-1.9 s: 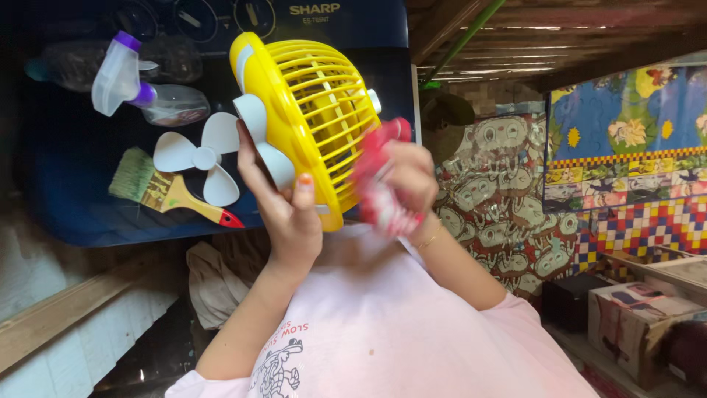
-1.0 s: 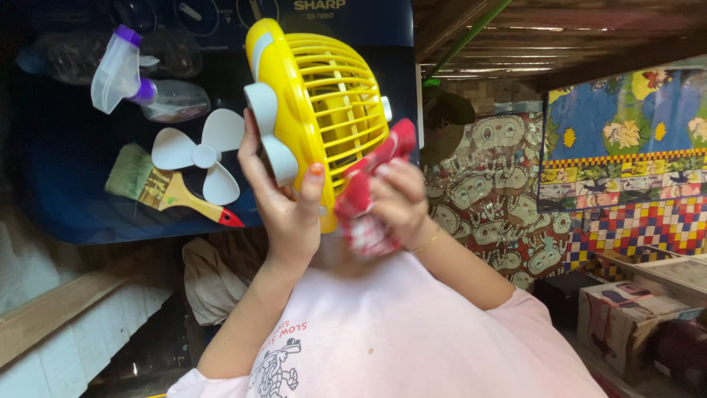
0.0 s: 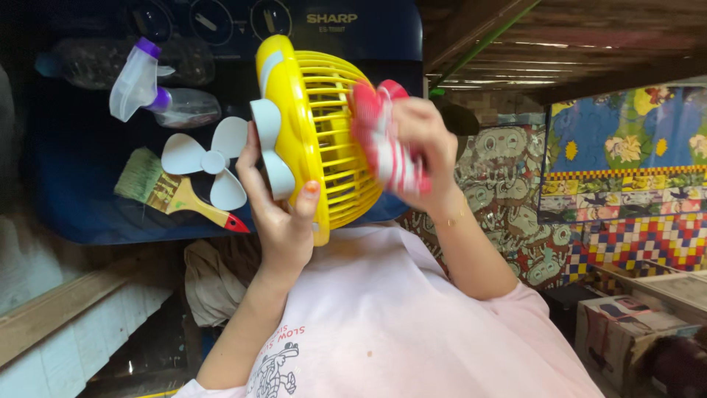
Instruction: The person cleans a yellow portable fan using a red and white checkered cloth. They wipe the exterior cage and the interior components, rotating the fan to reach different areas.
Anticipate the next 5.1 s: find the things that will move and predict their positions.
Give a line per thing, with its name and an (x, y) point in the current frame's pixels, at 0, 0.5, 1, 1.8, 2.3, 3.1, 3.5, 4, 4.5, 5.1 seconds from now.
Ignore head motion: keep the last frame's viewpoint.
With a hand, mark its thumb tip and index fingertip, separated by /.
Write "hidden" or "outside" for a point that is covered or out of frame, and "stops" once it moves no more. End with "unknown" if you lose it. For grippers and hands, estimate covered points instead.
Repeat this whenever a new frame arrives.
yellow portable fan: (316, 138) (310, 132) (306, 129) (317, 135) (319, 129) (315, 133) (312, 134) (310, 129) (301, 125) (298, 124)
red and white checkered cloth: (384, 135) (378, 87) (349, 156) (382, 200) (402, 109) (381, 161) (380, 182) (379, 169) (358, 212) (381, 183)
left hand: (314, 183)/(258, 126) (304, 174)/(249, 126) (301, 174)/(247, 120) (298, 173)/(251, 110) (302, 171)/(255, 113) (297, 173)/(249, 113) (286, 178)/(246, 118) (282, 161)/(248, 110) (274, 164)/(237, 121) (271, 162)/(238, 120)
right hand: (370, 153)/(393, 135) (365, 104)/(381, 78) (337, 158)/(341, 132) (362, 208)/(372, 207) (386, 115)/(405, 96) (369, 172)/(385, 145) (358, 187)/(384, 177) (354, 180)/(373, 172) (349, 212)/(354, 205) (361, 187)/(366, 178)

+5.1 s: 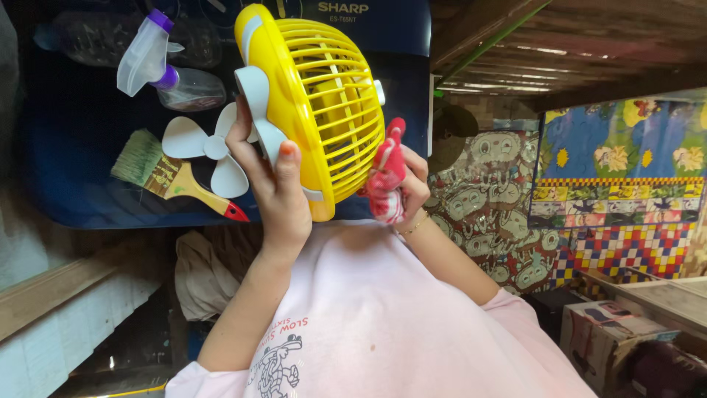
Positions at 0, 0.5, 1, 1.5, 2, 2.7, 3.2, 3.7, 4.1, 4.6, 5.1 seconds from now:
yellow portable fan: (312, 111) (305, 105) (302, 101) (297, 101) (298, 102) (303, 109) (300, 106) (298, 113) (305, 119) (314, 110) (324, 133)
red and white checkered cloth: (387, 177) (374, 193) (367, 191) (365, 195) (371, 190) (375, 185) (342, 201) (329, 78) (352, 207) (390, 177) (416, 198)
left hand: (284, 147)/(250, 103) (279, 147)/(244, 103) (271, 142)/(239, 98) (268, 150)/(234, 105) (282, 153)/(239, 117) (284, 159)/(242, 118) (274, 157)/(236, 115) (274, 153)/(240, 111) (278, 172)/(237, 116) (342, 218)/(314, 190) (334, 247)/(332, 226)
right hand: (366, 181)/(373, 171) (352, 194)/(363, 190) (352, 182)/(362, 179) (351, 200)/(359, 194) (348, 198)/(362, 185) (350, 180)/(355, 164) (328, 226)/(332, 220) (325, 100)/(325, 56) (344, 218)/(346, 220) (381, 193)/(400, 172) (392, 196)/(428, 193)

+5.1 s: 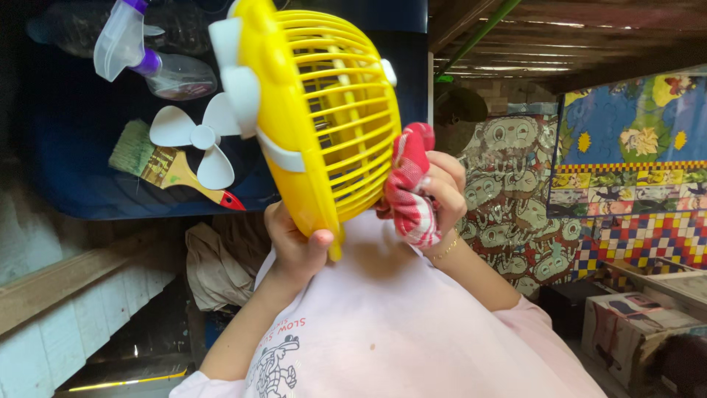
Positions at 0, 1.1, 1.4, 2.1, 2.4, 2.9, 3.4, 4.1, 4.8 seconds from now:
yellow portable fan: (314, 122) (302, 128) (308, 123) (287, 132) (292, 131) (291, 134) (300, 128) (325, 127) (292, 124)
red and white checkered cloth: (411, 185) (384, 211) (369, 223) (376, 209) (386, 203) (387, 204) (392, 199) (385, 229) (371, 210)
left hand: (326, 237)/(328, 217) (311, 239)/(325, 220) (318, 234)/(331, 220) (290, 229)/(317, 213) (303, 225)/(320, 215) (305, 225)/(324, 212) (314, 214)/(321, 209) (337, 211)/(333, 191) (321, 203)/(317, 192)
right hand: (387, 184)/(422, 179) (367, 212)/(392, 211) (354, 233)/(374, 233) (365, 205)/(385, 207) (360, 211)/(398, 196) (360, 210)/(392, 194) (372, 199)/(400, 194) (379, 257)/(391, 228) (357, 214)/(360, 209)

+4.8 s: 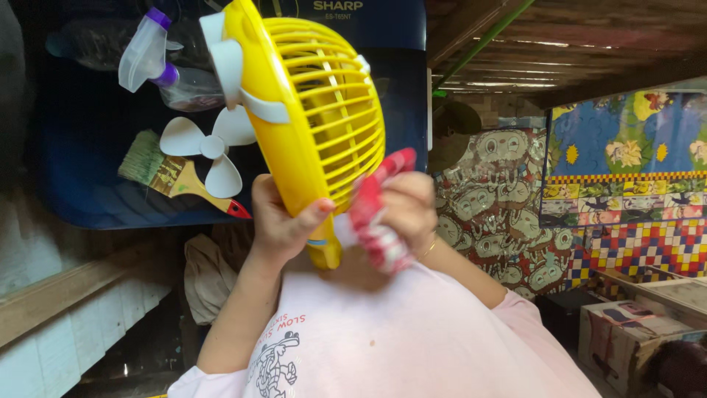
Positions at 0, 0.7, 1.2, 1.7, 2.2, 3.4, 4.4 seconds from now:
yellow portable fan: (305, 126) (378, 145) (352, 129) (331, 130) (331, 133) (308, 154) (416, 153)
red and white checkered cloth: (378, 212) (418, 163) (440, 135) (387, 206) (376, 209) (390, 214) (479, 69)
left hand: (332, 202)/(327, 193) (368, 248)/(370, 219) (316, 194)/(297, 160) (273, 166)/(272, 143) (287, 172)/(275, 145) (374, 176)/(334, 160) (397, 265)/(383, 224)
right hand: (364, 216)/(367, 210) (385, 138)/(363, 134) (419, 117)/(399, 108) (393, 206)/(403, 183) (370, 218)/(371, 227) (372, 238)/(391, 210) (473, 73)/(441, 56)

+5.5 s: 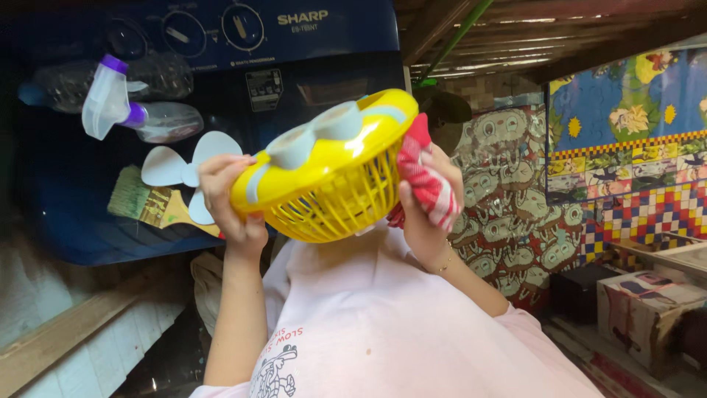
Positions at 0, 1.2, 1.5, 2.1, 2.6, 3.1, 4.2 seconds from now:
yellow portable fan: (328, 168) (337, 171) (331, 169) (332, 168) (331, 163) (327, 169) (295, 180)
red and white checkered cloth: (423, 175) (399, 212) (398, 207) (389, 235) (406, 202) (400, 207) (389, 204)
left hand: (254, 207)/(236, 164) (336, 176)/(314, 128) (333, 171)/(311, 127) (334, 171)/(309, 129) (327, 167)/(302, 125) (323, 171)/(297, 130) (303, 178)/(281, 132)
right hand: (403, 183)/(415, 161) (373, 217)/(392, 209) (377, 209)/(392, 196) (368, 239)/(375, 225) (387, 200)/(401, 187) (378, 209)/(398, 198) (374, 206)/(382, 199)

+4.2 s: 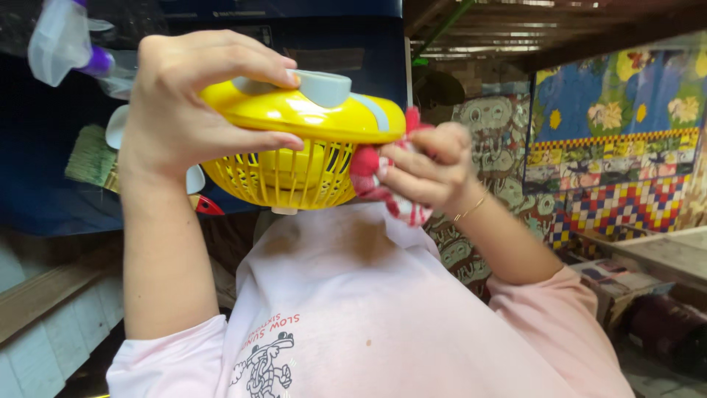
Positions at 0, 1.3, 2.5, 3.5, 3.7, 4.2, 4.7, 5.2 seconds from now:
yellow portable fan: (296, 138) (280, 129) (285, 118) (289, 116) (288, 114) (288, 117) (292, 122) (304, 106)
red and white checkered cloth: (389, 177) (344, 223) (339, 222) (356, 208) (368, 201) (377, 181) (361, 185) (399, 124)
left hand: (305, 137)/(284, 79) (343, 144)/(309, 83) (352, 141)/(321, 83) (351, 133)/(323, 78) (352, 135)/(322, 79) (350, 134)/(322, 79) (348, 128)/(317, 74) (365, 77)/(301, 26)
right hand: (373, 178)/(383, 171) (339, 226)/(330, 218) (325, 216)/(325, 223) (342, 215)/(350, 209) (348, 212)/(358, 199) (354, 189)/(367, 184) (345, 191)/(350, 182) (386, 113)/(386, 90)

